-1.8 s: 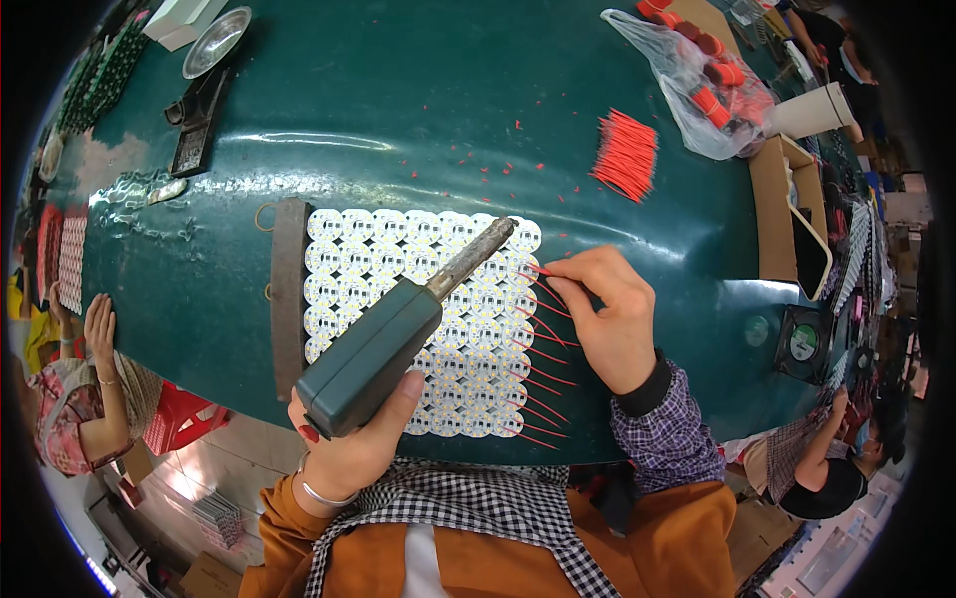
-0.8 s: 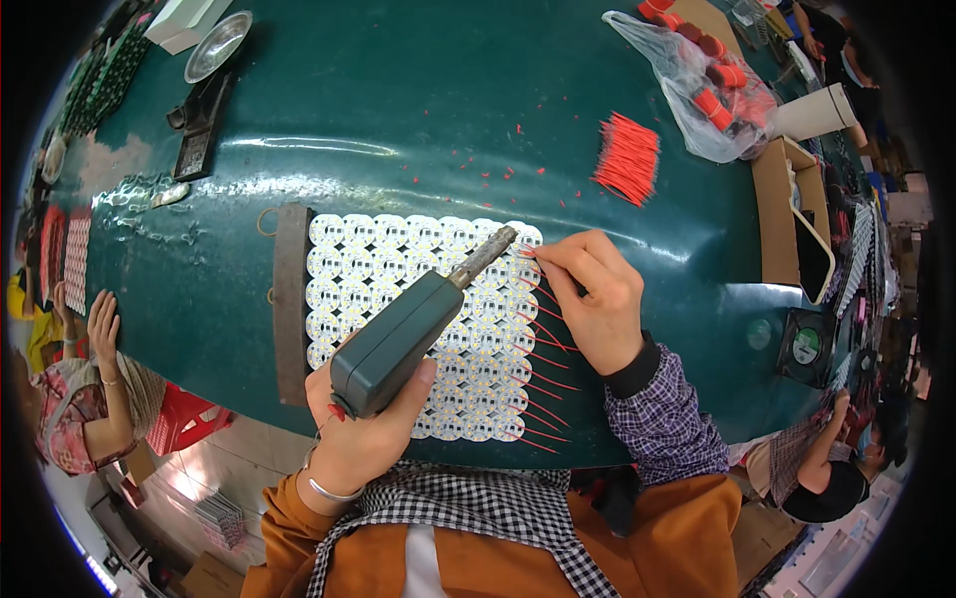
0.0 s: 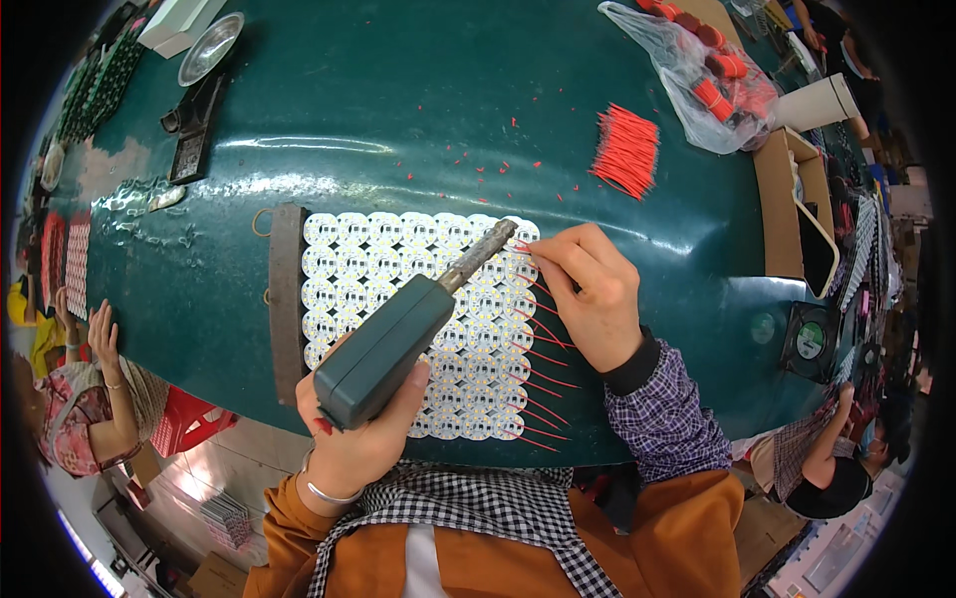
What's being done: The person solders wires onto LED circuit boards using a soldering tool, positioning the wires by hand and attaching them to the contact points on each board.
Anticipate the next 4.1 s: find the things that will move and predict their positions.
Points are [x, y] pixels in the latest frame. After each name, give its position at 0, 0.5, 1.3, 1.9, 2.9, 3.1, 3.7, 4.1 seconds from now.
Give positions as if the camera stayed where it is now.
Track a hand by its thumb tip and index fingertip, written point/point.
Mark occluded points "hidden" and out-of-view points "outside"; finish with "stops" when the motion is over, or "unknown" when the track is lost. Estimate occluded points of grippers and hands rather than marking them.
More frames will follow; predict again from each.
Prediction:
dark green soldering gun: [400, 332] [416, 323] [429, 313] [405, 323] [430, 313] [420, 318] [384, 328] [388, 324]
a few short red wires: [526, 248] [538, 238] [529, 240] [530, 237] [534, 236] [532, 236] [513, 230] [507, 234]
left hand: [418, 371]/[406, 350] [429, 365]/[416, 339] [440, 352]/[426, 332] [426, 366]/[409, 340] [441, 354]/[427, 334] [438, 358]/[422, 334] [409, 370]/[386, 343] [402, 364]/[386, 338]
right hand: [540, 262]/[540, 251] [553, 247]/[554, 239] [546, 243]/[544, 234] [545, 247]/[545, 237] [549, 245]/[550, 235] [548, 244]/[548, 237] [535, 243]/[530, 232] [523, 245]/[518, 238]

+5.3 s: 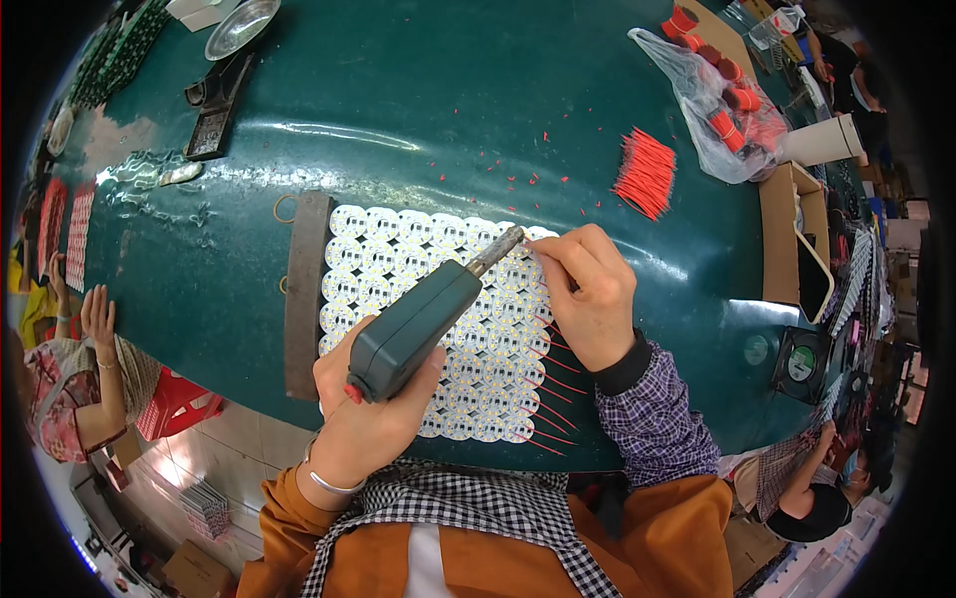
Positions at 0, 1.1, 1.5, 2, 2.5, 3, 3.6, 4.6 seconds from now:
dark green soldering gun: [427, 315] [416, 321] [403, 321] [397, 325] [414, 322] [406, 325] [382, 339] [424, 338]
a few short red wires: hidden [531, 244] [548, 251] [528, 245] [524, 243] [523, 244] [575, 262] [529, 257]
left hand: [434, 357]/[422, 337] [431, 358]/[420, 338] [421, 363]/[408, 344] [414, 365]/[402, 348] [425, 362]/[413, 340] [422, 366]/[410, 344] [404, 380]/[389, 363] [431, 379]/[419, 357]

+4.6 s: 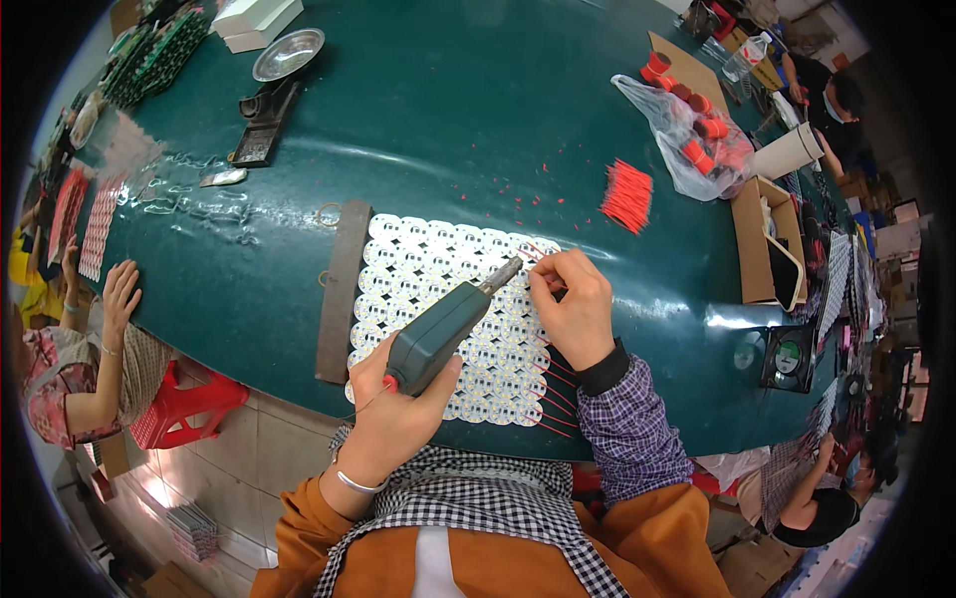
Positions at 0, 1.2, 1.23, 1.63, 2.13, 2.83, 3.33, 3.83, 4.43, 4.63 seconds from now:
dark green soldering gun: [447, 326] [428, 331] [422, 331] [396, 343] [397, 348] [421, 346] [423, 352] [432, 322] [429, 320] [427, 343]
small bunch of short red wires: hidden hidden hidden [625, 207] [625, 205] [625, 208] [628, 209] [629, 216] [624, 215] [635, 228]
left hand: [451, 361]/[441, 343] [444, 370]/[432, 354] [441, 372]/[429, 356] [418, 382]/[393, 364] [414, 381]/[397, 367] [431, 382]/[413, 371] [433, 387]/[414, 373] [438, 356]/[419, 340] [444, 358]/[422, 347] [438, 379]/[413, 358]
right hand: [537, 275]/[543, 276] [543, 270]/[550, 270] [546, 269]/[552, 269] [619, 218]/[627, 211] [620, 217]/[625, 211] [625, 214]/[631, 214] [630, 215]/[631, 212] [633, 217]/[635, 215] [634, 223]/[632, 221] [645, 242]/[645, 239]

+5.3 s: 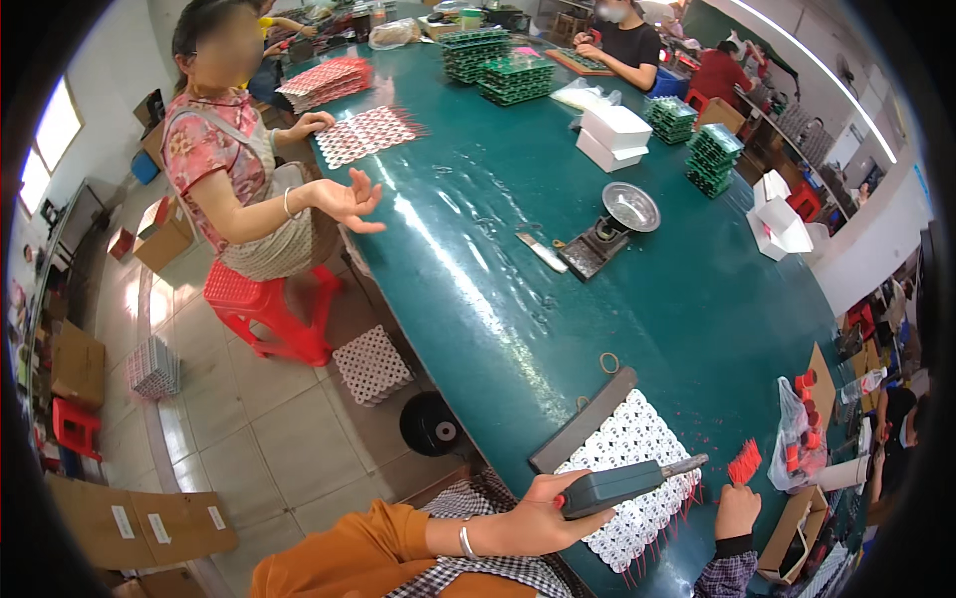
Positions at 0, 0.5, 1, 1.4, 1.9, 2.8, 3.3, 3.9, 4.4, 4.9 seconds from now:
dark green soldering gun: [623, 484] [622, 470] [594, 466] [598, 463] [616, 484] [618, 489] [613, 489] [606, 500] stops
small bunch of short red wires: [736, 483] [734, 481] [727, 487] [688, 479] [662, 482] [663, 481] [667, 486] [660, 495] stops
left hand: [609, 515]/[612, 489] [615, 508]/[610, 495] [589, 515]/[591, 486] [588, 506]/[594, 466] [607, 511]/[606, 497] [607, 511]/[602, 499] [606, 514]/[607, 498] [597, 523]/[597, 509] stops
right hand: [726, 496]/[725, 500] [720, 496]/[719, 499] [712, 502]/[711, 503] [689, 488]/[693, 484] [665, 493]/[669, 487] [665, 495]/[670, 487] [670, 500]/[677, 489] [660, 512]/[669, 500] stops

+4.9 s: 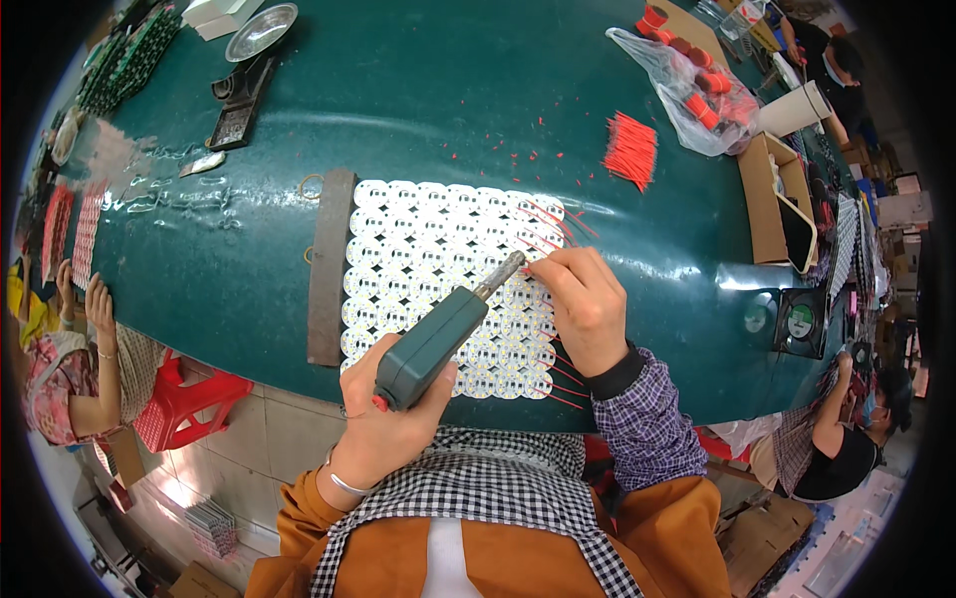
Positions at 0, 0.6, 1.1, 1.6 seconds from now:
dark green soldering gun: [442, 335] [412, 340] [423, 344] [426, 346]
left hand: [448, 368]/[435, 360] [432, 380]/[411, 358] [436, 379]/[421, 359] [437, 379]/[423, 362]

